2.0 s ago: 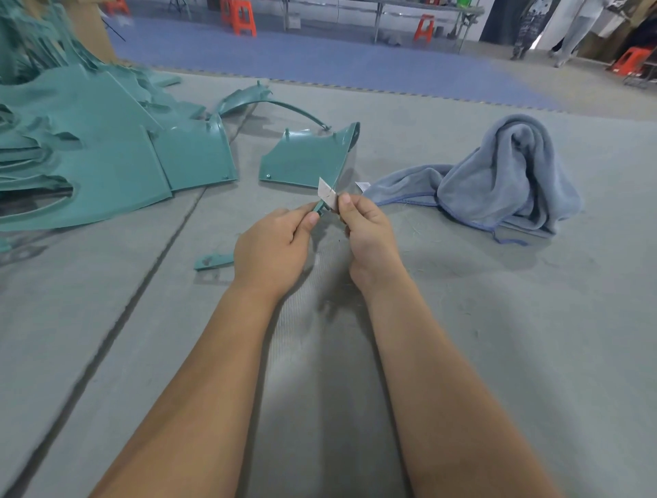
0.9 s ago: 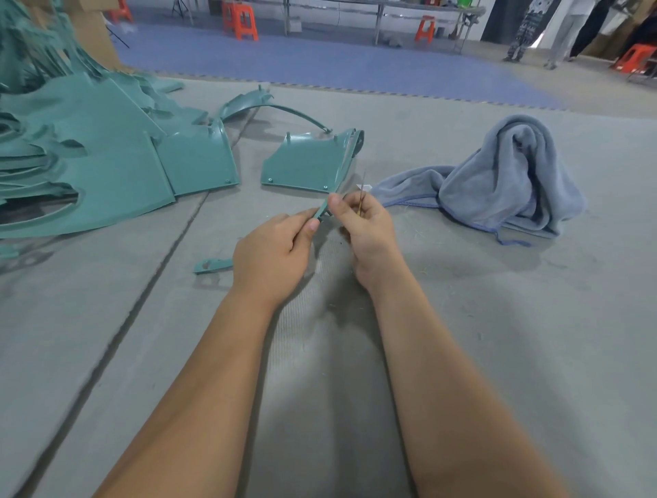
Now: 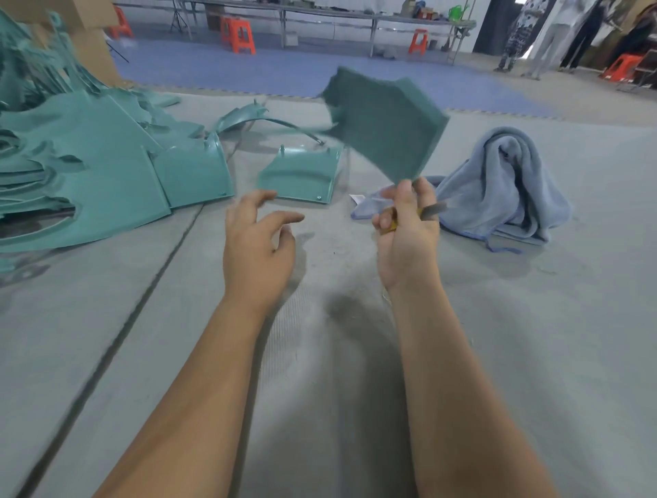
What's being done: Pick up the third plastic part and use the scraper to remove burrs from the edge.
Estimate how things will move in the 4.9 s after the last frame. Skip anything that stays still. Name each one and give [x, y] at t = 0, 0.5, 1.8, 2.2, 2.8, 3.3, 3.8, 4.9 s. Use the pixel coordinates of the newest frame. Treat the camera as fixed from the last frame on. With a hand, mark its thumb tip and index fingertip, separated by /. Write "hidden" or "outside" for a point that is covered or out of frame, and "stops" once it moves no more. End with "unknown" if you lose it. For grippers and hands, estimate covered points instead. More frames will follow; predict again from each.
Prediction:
teal plastic part with long curved arm: [385, 125] [287, 217] [284, 211] [285, 197] [283, 197] [269, 192] [283, 193] [280, 196]
yellow-handled scraper: [416, 216] [349, 233] [336, 215] [357, 210] [349, 215] [327, 224] [353, 211] [329, 223]
left hand: [283, 226]/[300, 217] [263, 210]/[273, 206] [283, 225]/[283, 205] [268, 207]/[268, 198] [269, 208]/[269, 197] [256, 206]/[258, 195] [267, 208]/[266, 195] [266, 212]/[268, 198]
right hand: [398, 186]/[400, 180] [334, 232]/[321, 228] [336, 216]/[324, 230] [360, 212]/[352, 217] [355, 217]/[346, 229] [335, 224]/[328, 236] [356, 210]/[348, 219] [335, 223]/[331, 235]

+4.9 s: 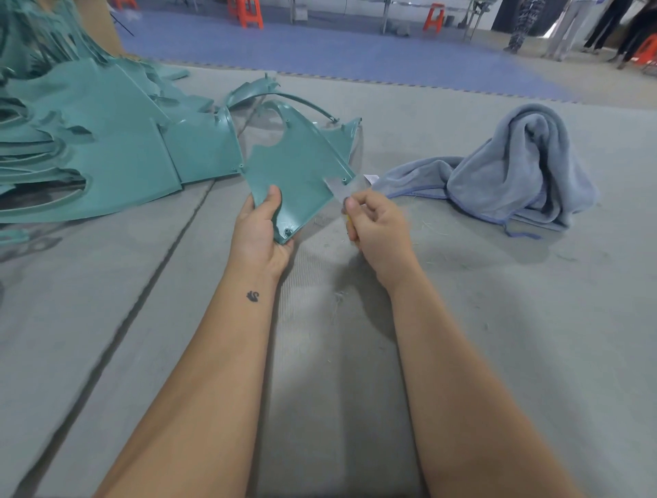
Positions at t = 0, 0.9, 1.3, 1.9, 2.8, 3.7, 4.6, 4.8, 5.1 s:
yellow-handled scraper: [345, 201] [354, 195] [323, 215] [350, 204] [369, 206] [314, 234] [361, 182] [374, 182] [331, 212]
left hand: [279, 188]/[282, 174] [278, 192]/[279, 172] [273, 192]/[274, 173] [286, 201]/[286, 179] [294, 204]/[293, 180] [288, 198]/[287, 175] [289, 198]/[288, 177] [295, 201]/[296, 179] [285, 197]/[285, 176]
right hand: [351, 202]/[346, 213] [358, 197]/[352, 209] [329, 217]/[328, 227] [354, 186]/[327, 213] [364, 197]/[360, 207] [321, 227]/[325, 242] [365, 186]/[355, 196] [371, 186]/[365, 196] [331, 213]/[330, 216]

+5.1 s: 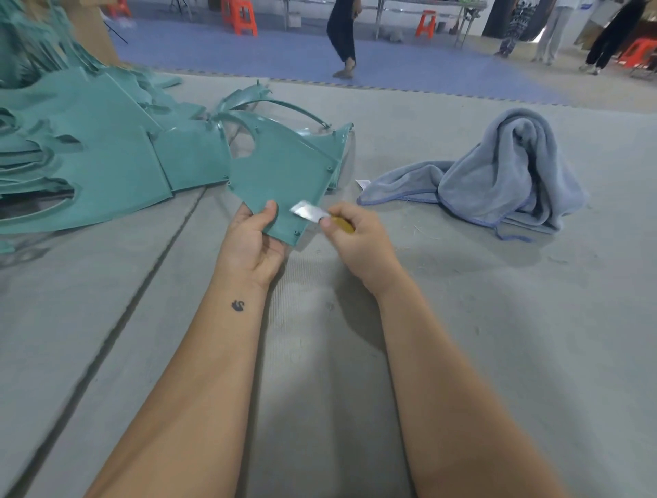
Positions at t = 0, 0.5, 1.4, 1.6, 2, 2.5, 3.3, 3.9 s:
teal plastic part with long curved arm: [281, 175] [289, 177] [302, 162] [298, 162] [298, 161] [282, 152] [292, 153] [293, 164]
yellow-handled scraper: [322, 218] [346, 197] [368, 192] [365, 196] [366, 193] [331, 225] [338, 218] [363, 248]
left hand: [276, 203]/[275, 182] [282, 205]/[284, 183] [295, 202]/[298, 178] [291, 201]/[295, 177] [291, 199]/[294, 176] [281, 194]/[282, 172] [288, 197]/[282, 166] [281, 193]/[280, 171]
right hand: [322, 219]/[321, 222] [342, 201]/[338, 209] [374, 196]/[366, 199] [371, 201]/[365, 208] [373, 198]/[365, 204] [337, 225]/[334, 236] [343, 218]/[340, 227] [361, 188]/[343, 209]

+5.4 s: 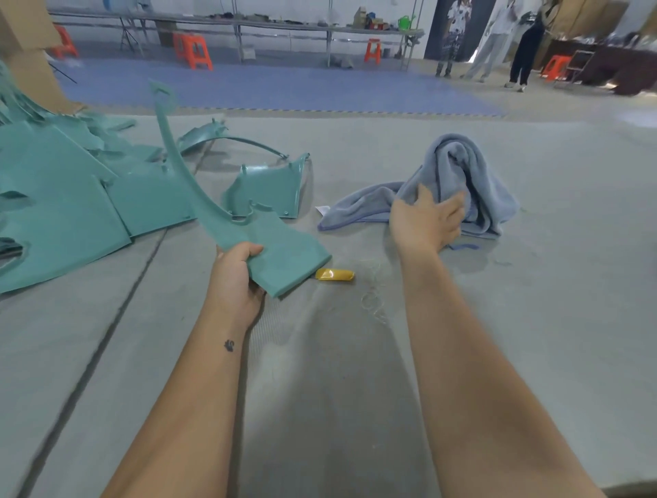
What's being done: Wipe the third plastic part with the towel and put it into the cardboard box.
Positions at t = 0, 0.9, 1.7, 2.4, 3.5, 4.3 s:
teal plastic part with long curved arm: [275, 249] [269, 241] [258, 240] [256, 227] [245, 227] [252, 236]
blue-gray towel: [452, 190] [433, 215] [389, 233] [388, 233] [364, 242] [377, 253]
left hand: [260, 250]/[254, 231] [255, 244]/[255, 225] [253, 241]/[261, 228] [242, 228]/[257, 221] [237, 233]/[248, 226] [234, 234]/[245, 226]
right hand: [402, 194]/[416, 189] [362, 237]/[336, 214] [288, 225]/[280, 217] [279, 231]/[279, 213] [246, 255]/[250, 272] [276, 242]/[283, 248]

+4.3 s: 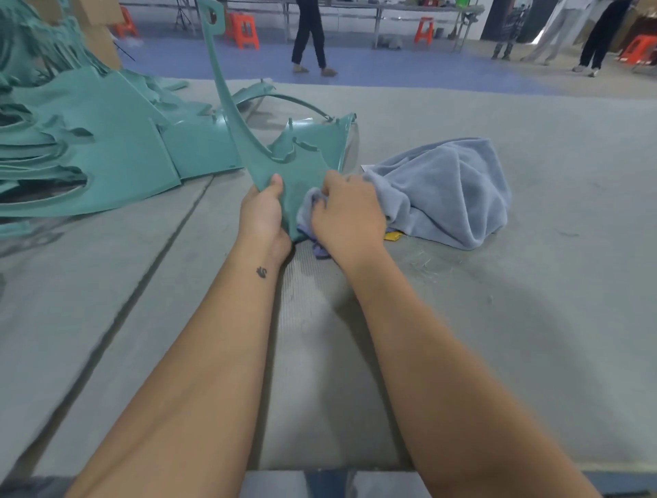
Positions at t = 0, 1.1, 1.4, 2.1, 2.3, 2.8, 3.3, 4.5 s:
teal plastic part with long curved arm: [296, 183] [270, 170] [297, 169] [305, 191] [326, 185] [309, 199] [300, 208] [289, 218]
blue-gray towel: [431, 195] [422, 197] [443, 197] [441, 193] [449, 193] [449, 196] [437, 197] [417, 191]
left hand: [279, 179]/[289, 173] [245, 174]/[264, 166] [262, 164]/[271, 154] [287, 163]/[296, 155] [295, 160]/[308, 151] [295, 181]/[309, 171] [291, 183]/[323, 169] [269, 172]/[300, 163]
right hand: [321, 187]/[327, 194] [295, 198]/[300, 203] [393, 161]/[389, 159] [329, 165]/[341, 176] [370, 142]/[358, 175] [348, 187]/[353, 184] [334, 181]/[337, 194] [451, 132]/[455, 137]

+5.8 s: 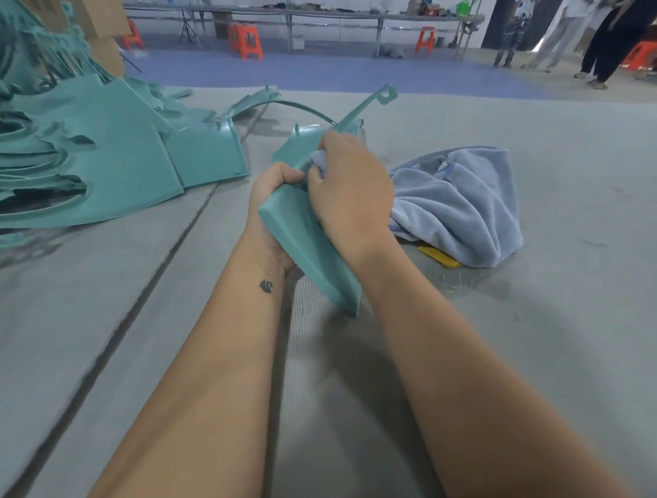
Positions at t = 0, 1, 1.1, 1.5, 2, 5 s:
blue-gray towel: [454, 205] [451, 208] [452, 208] [455, 208] [455, 209] [441, 215]
left hand: [311, 178]/[331, 171] [298, 191]/[326, 184] [294, 193]/[328, 183] [289, 199]/[317, 190] [291, 197]/[323, 189] unknown
right hand: [323, 161]/[326, 160] [313, 190]/[313, 206] [314, 199]/[317, 215] [340, 211]/[346, 223] [321, 209]/[321, 222] [328, 179]/[315, 187]

